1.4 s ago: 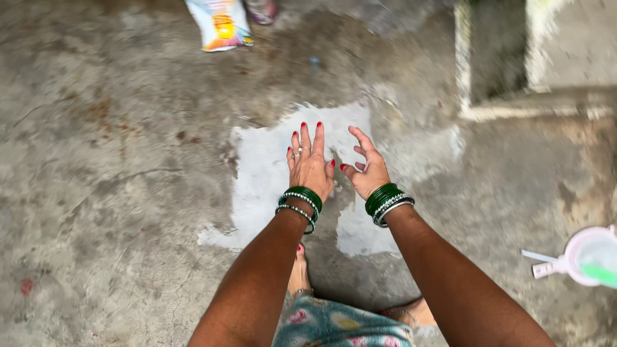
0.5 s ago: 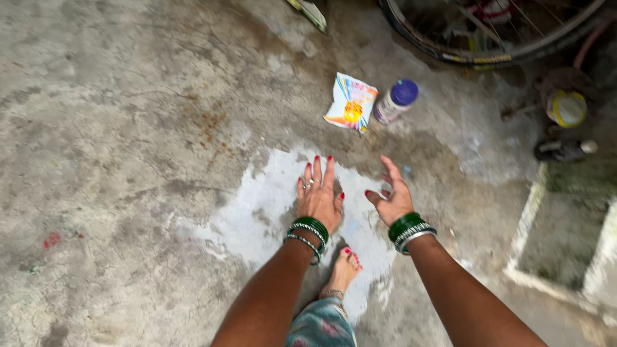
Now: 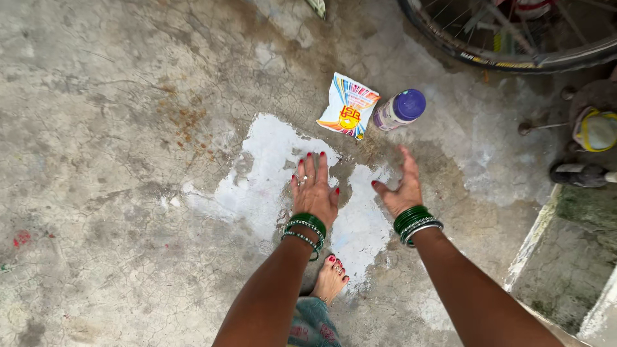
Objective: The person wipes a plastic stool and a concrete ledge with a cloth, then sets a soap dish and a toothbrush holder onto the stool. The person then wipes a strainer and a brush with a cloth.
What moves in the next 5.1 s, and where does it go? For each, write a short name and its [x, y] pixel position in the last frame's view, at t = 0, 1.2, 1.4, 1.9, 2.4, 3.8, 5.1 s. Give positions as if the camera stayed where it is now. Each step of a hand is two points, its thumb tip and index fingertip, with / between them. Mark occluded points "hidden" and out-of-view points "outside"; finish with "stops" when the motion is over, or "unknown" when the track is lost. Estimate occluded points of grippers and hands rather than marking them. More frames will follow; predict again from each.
colorful detergent packet: [348, 106] [336, 142] [332, 143] [352, 146] [414, 216] outside outside
plastic jar with purple lid: [399, 110] [391, 140] [389, 148] [405, 185] [433, 275] outside outside
left hand: [332, 193]/[319, 154] [333, 121]/[337, 114] [331, 118]/[336, 118] [358, 144]/[369, 141] [440, 225]/[453, 223] outside outside
right hand: [373, 185]/[400, 145] [382, 139]/[423, 121] [381, 142]/[424, 126] [412, 181]/[459, 176] [473, 283]/[523, 299] outside outside

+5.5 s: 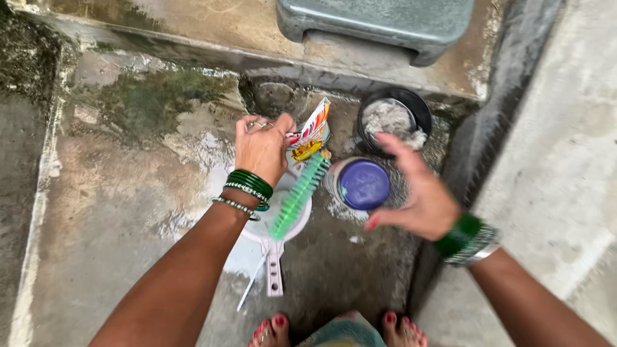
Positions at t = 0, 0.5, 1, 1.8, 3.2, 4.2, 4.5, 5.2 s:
colorful detergent packet: [310, 133] [309, 160] [292, 134] [286, 112] [285, 139] stops
grey cloth: [390, 121] [386, 150] [393, 146] [385, 127] [406, 148] [426, 126] [420, 123] [412, 134]
left hand: [284, 138]/[290, 131] [290, 142]/[298, 138] [274, 99]/[278, 96] [258, 79]/[267, 71] [371, 107]/[376, 99] [419, 73]/[448, 107] [398, 54]/[425, 88] [412, 60]/[423, 103]
right hand: [370, 225]/[385, 134] [385, 166]/[370, 132] [400, 159]/[380, 130] [392, 154]/[377, 132] [402, 128]/[412, 140] [471, 95]/[451, 99] [449, 152]/[440, 119] [434, 116]/[420, 121]

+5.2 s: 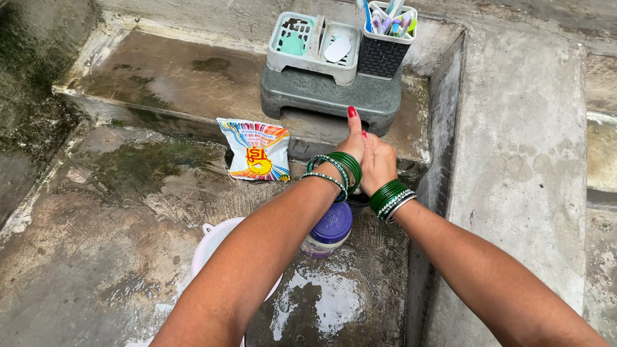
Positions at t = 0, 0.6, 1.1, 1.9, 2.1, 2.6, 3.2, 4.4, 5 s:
grey cloth: [361, 169] [368, 157] [357, 168] hidden hidden hidden hidden hidden hidden
left hand: [350, 111]/[368, 151] [384, 153]/[384, 165] [372, 188]/[364, 180] [363, 157]/[359, 153] [364, 159]/[359, 152] [363, 152]/[358, 148] [364, 147]/[360, 144] [362, 151]/[360, 140] [363, 152]/[360, 141]
right hand: [365, 136]/[358, 145] [389, 127]/[373, 135] [363, 181]/[346, 135] [356, 171]/[361, 166] [358, 173]/[360, 169] [364, 172]/[369, 172] stops

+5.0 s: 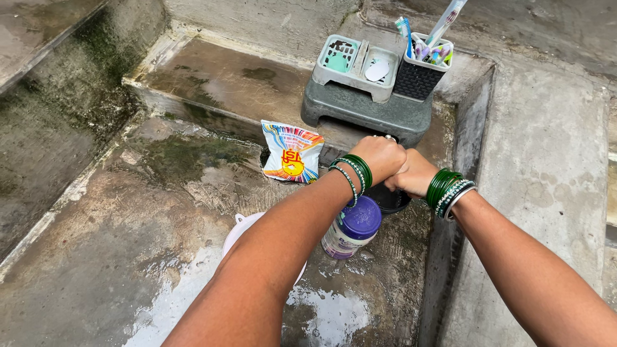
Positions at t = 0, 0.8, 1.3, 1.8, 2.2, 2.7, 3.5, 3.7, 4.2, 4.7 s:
grey cloth: hidden [373, 146] [341, 129] [268, 134] [242, 160] [248, 174] [222, 186] [217, 188] [252, 173] [263, 175]
green bottle brush with white handle: [281, 256] [281, 256] [281, 256] [281, 256] [281, 256] [276, 251] [241, 226] [239, 231] [248, 228] [250, 201]
left hand: [392, 168]/[390, 158] [363, 172]/[363, 122] [319, 155]/[302, 121] [256, 262]/[218, 213] [255, 292]/[219, 246] [247, 290]/[243, 287] [185, 226]/[192, 217] [175, 182]/[173, 169] [185, 154]/[181, 148] [176, 97]/[187, 90]
right hand: [389, 184]/[394, 185] [375, 154]/[377, 130] [352, 118]/[357, 108] [279, 102]/[283, 95] [247, 135]/[251, 129] [246, 147]/[243, 139] [215, 165]/[210, 154] [213, 160]/[206, 153] [262, 141]/[250, 140] [296, 129]/[273, 123]

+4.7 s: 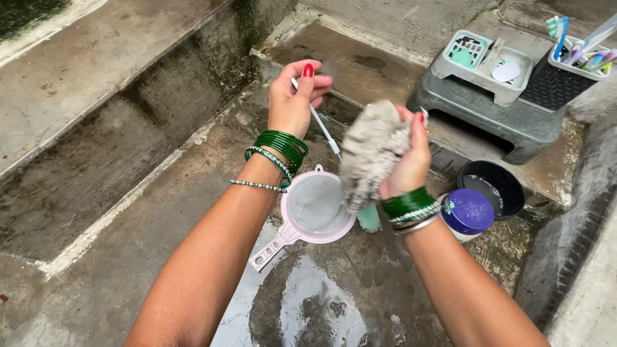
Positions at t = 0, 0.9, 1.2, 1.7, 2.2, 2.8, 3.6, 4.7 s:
grey cloth: [371, 154] [316, 178] [321, 162] [334, 172] [353, 163] [342, 163] [318, 166] [381, 116]
green bottle brush with white handle: [349, 178] [351, 228] [354, 224] [308, 135] [314, 163] [378, 191] [309, 138] [352, 161]
left hand: [309, 71]/[317, 67] [326, 73]/[344, 62] [322, 63]/[352, 65] [273, 41]/[295, 32] [252, 77]/[270, 73] [272, 84]/[286, 122] [267, 56]/[280, 100] [321, 78]/[325, 78]
right hand: [417, 114]/[393, 106] [321, 137]/[323, 122] [323, 113]/[322, 110] [358, 135]/[358, 122] [389, 115]/[393, 115] [321, 139]/[319, 126] [328, 163]/[324, 138] [416, 57]/[417, 39]

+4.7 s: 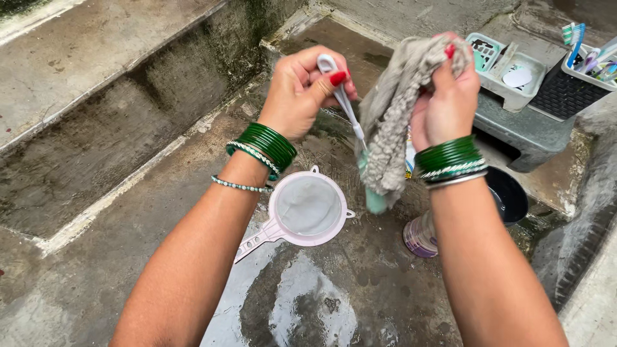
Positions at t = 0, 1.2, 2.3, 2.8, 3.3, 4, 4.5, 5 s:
grey cloth: [397, 116] [359, 115] [342, 126] [342, 112] [346, 114] [324, 149] [320, 154] [344, 103]
green bottle brush with white handle: [364, 159] [329, 157] [339, 167] [346, 180] [340, 181] [328, 196] [328, 200] [335, 199]
left hand: [341, 74]/[344, 74] [290, 72]/[302, 94] [272, 69]/[305, 59] [307, 56]/[334, 45] [317, 51]/[363, 69] [336, 71]/[344, 46] [319, 52]/[349, 55] [332, 65]/[356, 59]
right hand: [439, 58]/[441, 40] [375, 90]/[381, 61] [350, 126]/[354, 110] [339, 111]/[346, 96] [337, 104]/[353, 88] [320, 134]/[328, 116] [317, 146]/[328, 124] [332, 105]/[352, 81]

